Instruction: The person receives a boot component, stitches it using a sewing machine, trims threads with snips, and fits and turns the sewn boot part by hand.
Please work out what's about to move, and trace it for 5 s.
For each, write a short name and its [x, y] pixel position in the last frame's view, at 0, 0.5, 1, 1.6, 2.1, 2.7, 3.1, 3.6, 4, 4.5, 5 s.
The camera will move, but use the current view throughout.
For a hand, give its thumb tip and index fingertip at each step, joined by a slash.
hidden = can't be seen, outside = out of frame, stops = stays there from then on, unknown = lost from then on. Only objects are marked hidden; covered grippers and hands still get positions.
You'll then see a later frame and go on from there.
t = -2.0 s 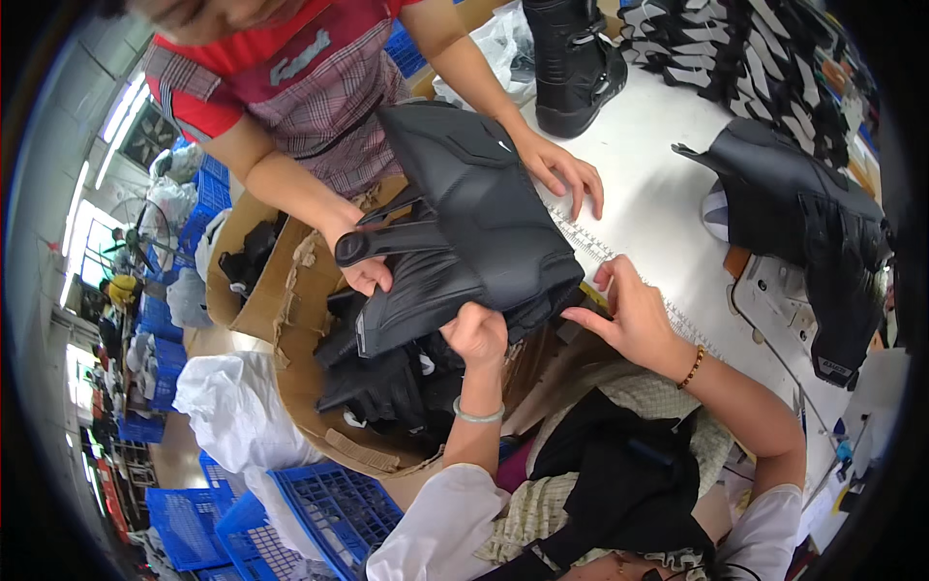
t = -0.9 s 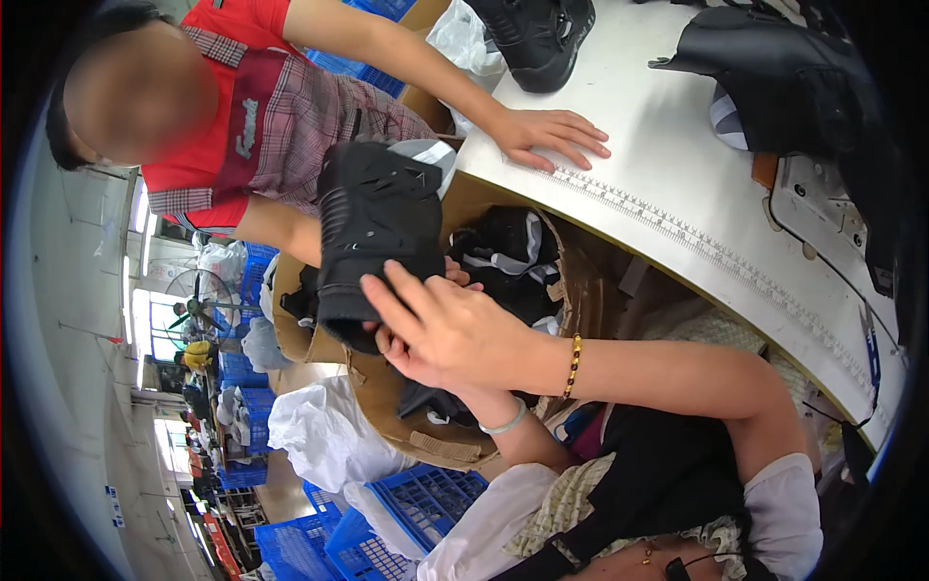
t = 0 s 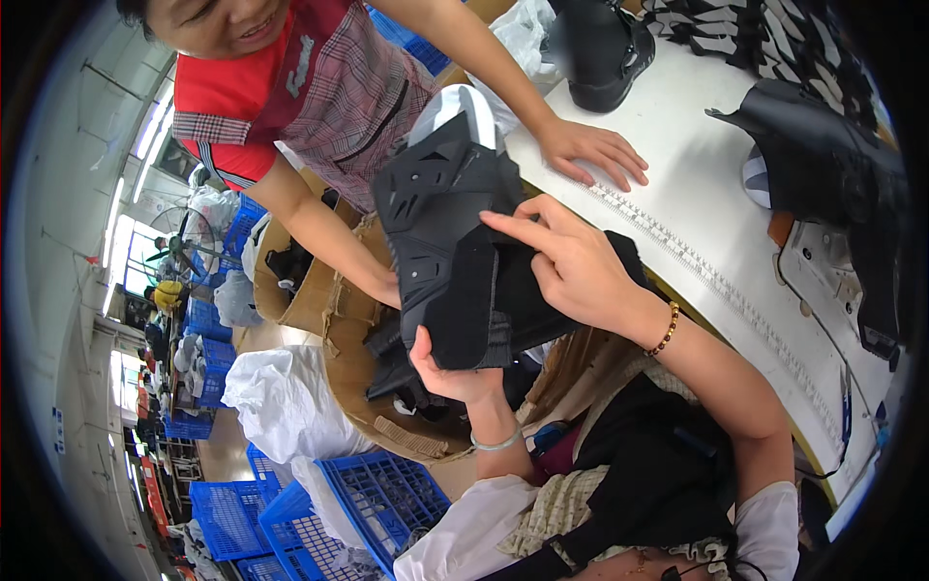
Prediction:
black boot upper with dial straps (first): [457, 247] [378, 265] [366, 204] [561, 198] [588, 210] [548, 229] [573, 205] [586, 233] [663, 241] [615, 233] [697, 271]
left hand: [414, 340]/[429, 289] [472, 281]/[484, 253] [549, 244]/[535, 214] [665, 315]/[666, 274] [651, 323]/[654, 268] [564, 293]/[563, 256] [581, 302]/[565, 250] [628, 308]/[658, 286] [703, 325]/[718, 304] [632, 311]/[605, 276] [588, 301]/[566, 258]
right hand: [546, 253]/[505, 213] [572, 325]/[532, 280] [576, 301]/[537, 265] [637, 303]/[582, 281] [661, 302]/[627, 237] [594, 317]/[558, 275] [547, 244]/[558, 206] [603, 171]/[608, 153] [638, 135]/[634, 143] [652, 379]/[619, 356] [751, 370]/[751, 373]

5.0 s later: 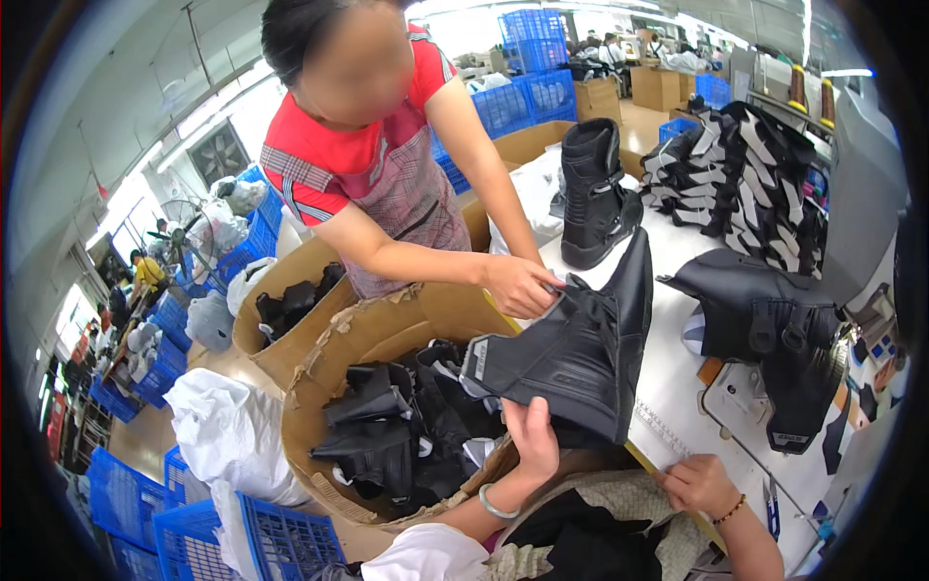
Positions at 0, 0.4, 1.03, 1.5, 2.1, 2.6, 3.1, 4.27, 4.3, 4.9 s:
black boot upper with dial straps (first): [573, 349] [660, 331] [595, 218] stops
left hand: [530, 399]/[522, 369] [515, 372]/[523, 369] [715, 418]/[753, 384] [782, 388]/[814, 369] [783, 385]/[815, 370] [786, 386]/[816, 367] [790, 387]/[814, 372] [785, 378]/[812, 371] [783, 380]/[814, 373] [789, 375]/[816, 365]
right hand: [668, 480]/[666, 482] [658, 482]/[664, 478] [746, 485]/[754, 484] [814, 389]/[800, 391] [805, 398]/[803, 379] [805, 394]/[802, 378] [802, 399]/[793, 388] [807, 418]/[820, 399] [808, 418]/[820, 400] [809, 411]/[820, 389]

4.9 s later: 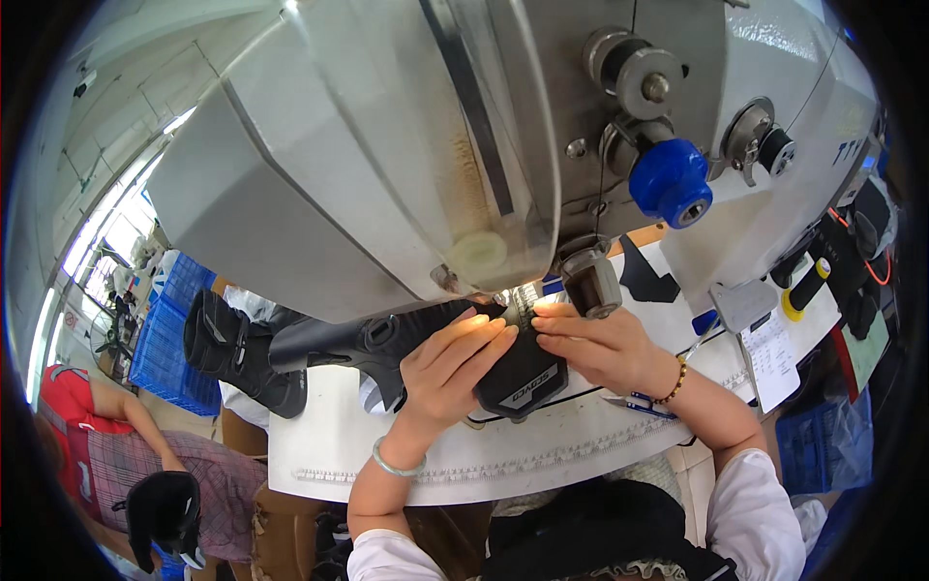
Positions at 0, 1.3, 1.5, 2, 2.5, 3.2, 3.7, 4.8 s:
black boot upper with dial straps (second): [421, 346] [418, 344] [417, 345] [415, 342] [422, 339] [417, 338] [446, 328] [481, 322]
left hand: [496, 361]/[512, 330] [519, 347]/[527, 350] [517, 346]/[528, 347] [510, 333]/[523, 334] [524, 338]/[528, 339] [528, 329]/[533, 334] [515, 318]/[520, 324] [508, 316]/[497, 308]
right hand: [561, 352]/[543, 340] [533, 247]/[532, 246] [531, 253]/[532, 250] [536, 253]/[541, 252] [527, 258]/[531, 259] [545, 226]/[542, 248] [545, 237]/[544, 253] [554, 248]/[557, 253]

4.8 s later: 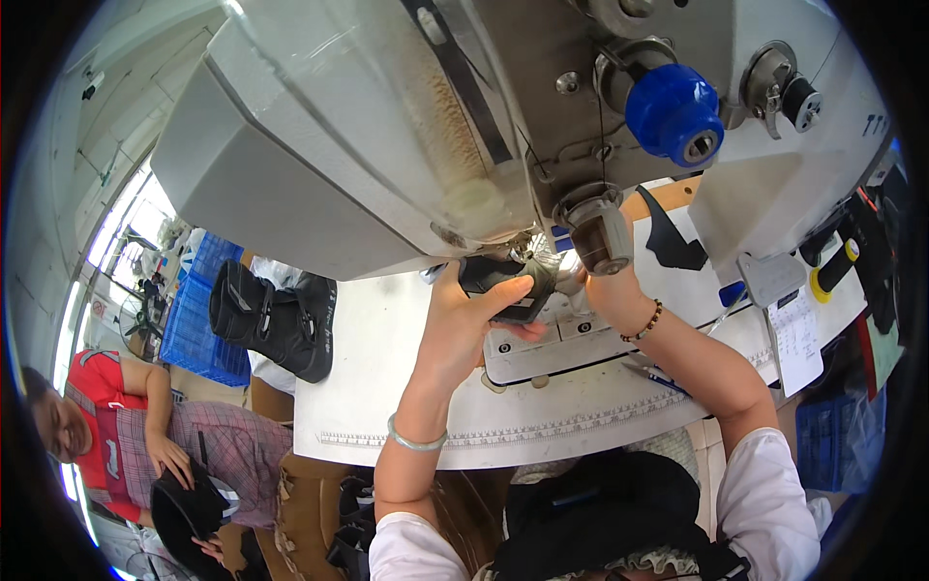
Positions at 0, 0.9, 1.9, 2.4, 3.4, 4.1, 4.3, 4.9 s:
blue-handled thread snips: [658, 378] hidden [654, 371] [603, 309] [559, 303] [559, 297] [557, 297] [551, 290]
left hand: [526, 276]/[516, 268] [506, 268]/[510, 273] [507, 269]/[518, 270] [508, 267]/[520, 266] [514, 267]/[520, 270] [519, 276]/[516, 272] [516, 275]/[516, 272] [510, 270]/[513, 269]
right hand: [574, 207]/[578, 212] [586, 213]/[582, 215] [653, 377]/[670, 356] [612, 334]/[617, 295] [575, 328]/[578, 301] [566, 321]/[588, 298] [563, 319]/[582, 295] [556, 311]/[573, 287]

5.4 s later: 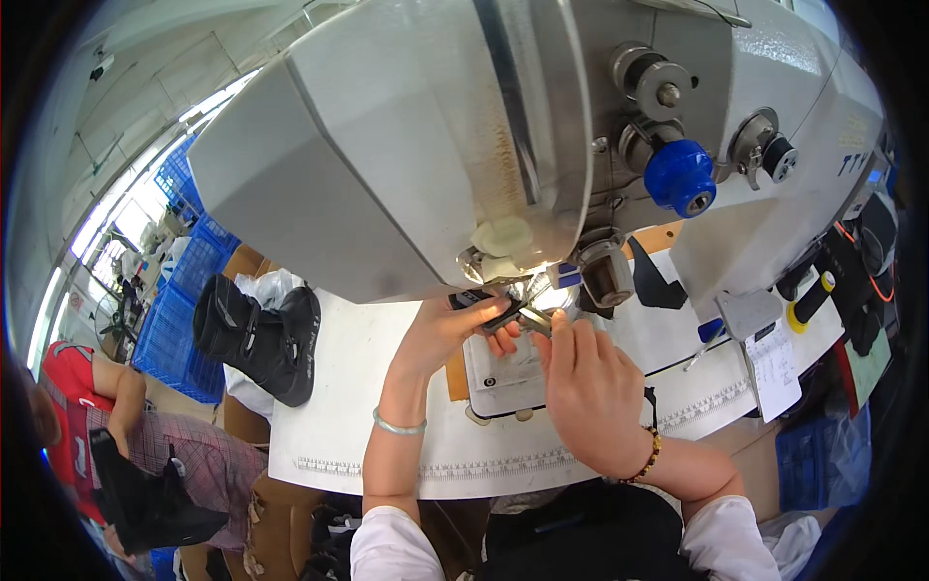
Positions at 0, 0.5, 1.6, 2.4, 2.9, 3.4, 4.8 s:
black boot upper with dial straps (second): [486, 302] [488, 302] [490, 307] [465, 309] [429, 344] [430, 344] [407, 348]
blue-handled thread snips: [540, 321] [532, 319] [538, 323] [600, 353] [565, 319] [576, 325] [547, 369]
left hand: [501, 300]/[506, 300] [501, 292]/[506, 296] [476, 287]/[492, 295] [478, 295]/[491, 296] [496, 322]/[517, 321] [501, 324]/[516, 325] [483, 312]/[501, 305]
right hand: [546, 344]/[565, 327] [542, 336]/[563, 340] [540, 346]/[558, 318] [599, 371]/[613, 335] [573, 333]/[575, 309] [595, 348]/[594, 309] [562, 354]/[529, 333]

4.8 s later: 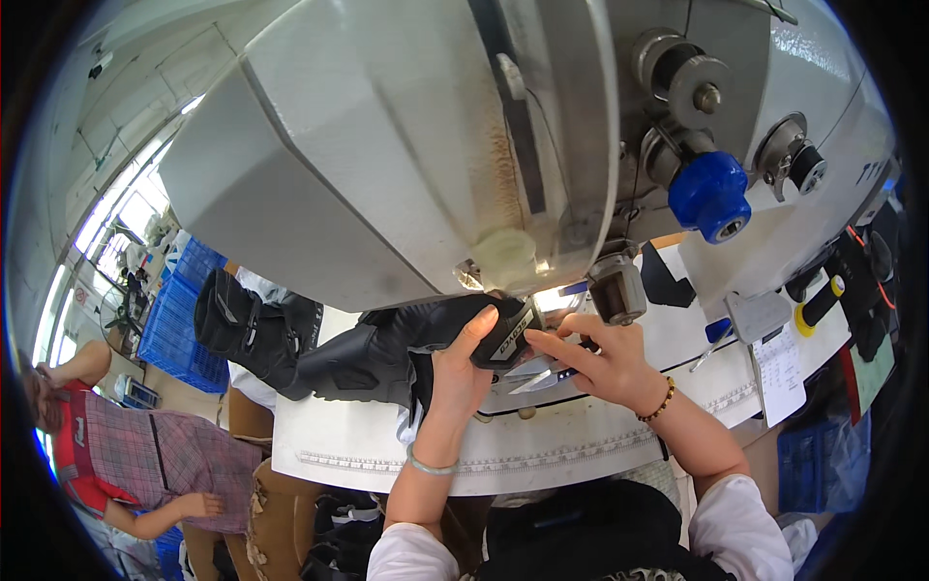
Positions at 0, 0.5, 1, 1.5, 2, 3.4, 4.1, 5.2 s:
black boot upper with dial straps (second): [406, 349] [402, 346] [399, 344] [398, 344] [396, 343] [424, 394] [436, 419] [449, 420]
blue-handled thread snips: [549, 378] [542, 375] [545, 369] [539, 373] [544, 370] [683, 382] stops
left hand: [485, 312]/[504, 303] [477, 301]/[507, 297] [479, 296]/[512, 295] [472, 292]/[494, 290] [475, 290]/[496, 288] [479, 335]/[518, 349] [433, 333]/[416, 303] [514, 323]/[511, 291]
right hand: [566, 356]/[532, 335] [563, 359]/[531, 330] [564, 360]/[530, 327] [561, 363]/[526, 329] [565, 360]/[529, 324] [566, 387]/[568, 368] [503, 347]/[491, 376] [553, 351]/[536, 342]

